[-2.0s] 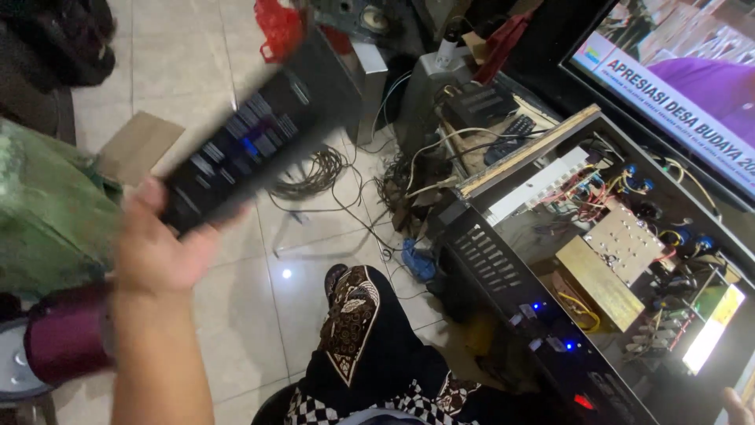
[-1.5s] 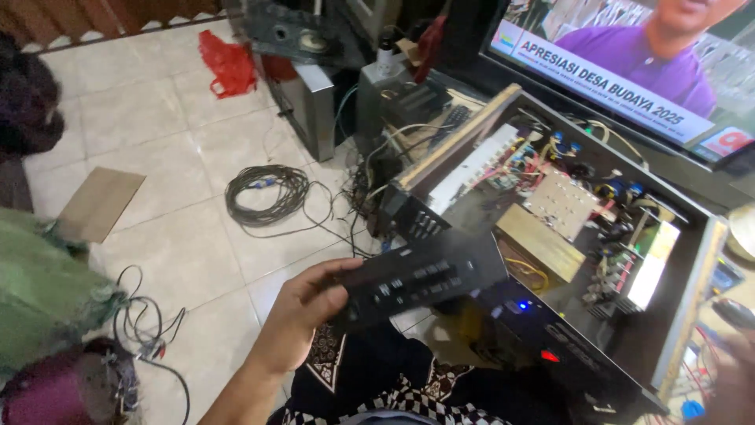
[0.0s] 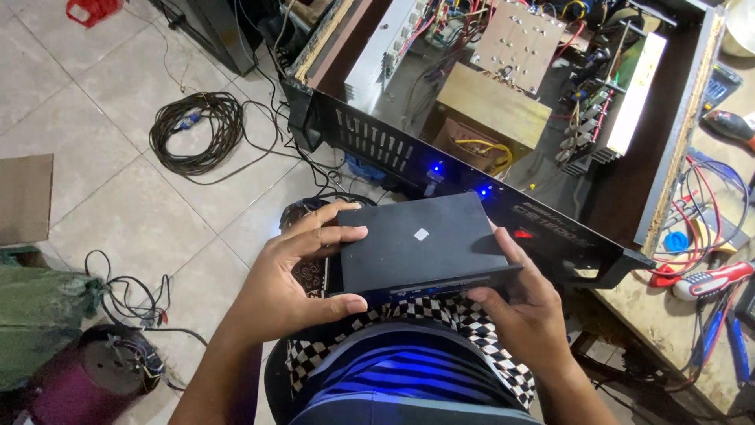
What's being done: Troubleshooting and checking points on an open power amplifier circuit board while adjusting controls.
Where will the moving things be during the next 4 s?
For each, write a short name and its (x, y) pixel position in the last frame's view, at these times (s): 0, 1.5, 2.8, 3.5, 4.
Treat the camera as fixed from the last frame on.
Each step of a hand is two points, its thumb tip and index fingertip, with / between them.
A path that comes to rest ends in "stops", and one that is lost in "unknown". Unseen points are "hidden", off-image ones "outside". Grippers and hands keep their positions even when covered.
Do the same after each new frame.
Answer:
small black audio player box: (422, 246) (410, 261) (402, 242) (394, 265) (350, 278)
left hand: (364, 312)/(365, 239) (341, 283)/(344, 241) (366, 332)/(341, 252) (407, 322)/(383, 238) (263, 326)/(291, 260)
right hand: (470, 299)/(494, 230) (451, 297)/(477, 231) (475, 263)/(468, 219) (410, 299)/(410, 253) (414, 300)/(415, 240)

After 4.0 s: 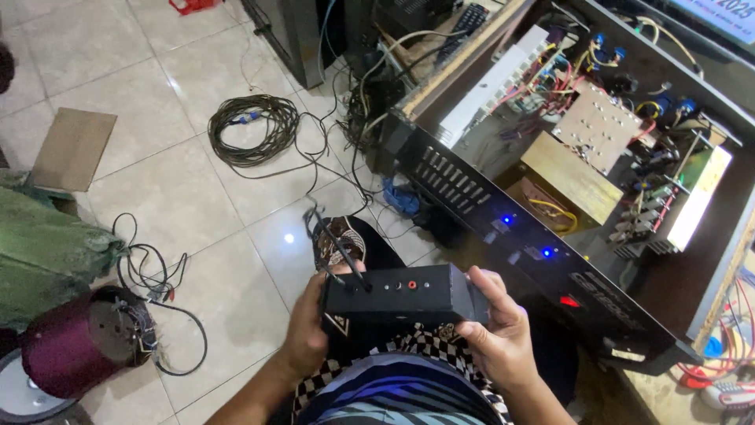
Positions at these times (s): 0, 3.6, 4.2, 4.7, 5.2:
small black audio player box: (399, 295) outside stops
black digital multimeter: outside outside outside (746, 208) (753, 206)
left hand: (322, 321)/(347, 265) (371, 105)/(371, 84) (462, 62)/(432, 28) (459, 66)/(433, 36) (455, 62)/(434, 27)
right hand: (458, 330)/(467, 274) (628, 353)/(626, 342) (715, 251)/outside (689, 229)/(715, 214) (711, 210)/(739, 204)

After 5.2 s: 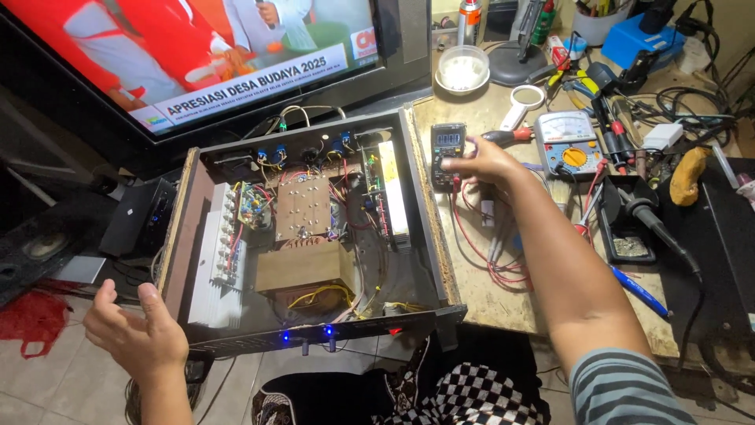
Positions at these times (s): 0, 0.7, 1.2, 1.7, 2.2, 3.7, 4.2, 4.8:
black digital multimeter: (447, 156) (439, 151) (429, 150) stops
left hand: (147, 290)/(114, 284) (149, 293)/(114, 288) (153, 290)/(119, 284) (154, 285)/(137, 278) (172, 283)/(155, 279) (174, 281)/(164, 282) stops
right hand: (445, 167)/(467, 138) (456, 114)/(439, 129) (452, 113)/(451, 113) (401, 122)/(414, 104) (397, 114)/(410, 108) (364, 150)/(373, 123) stops

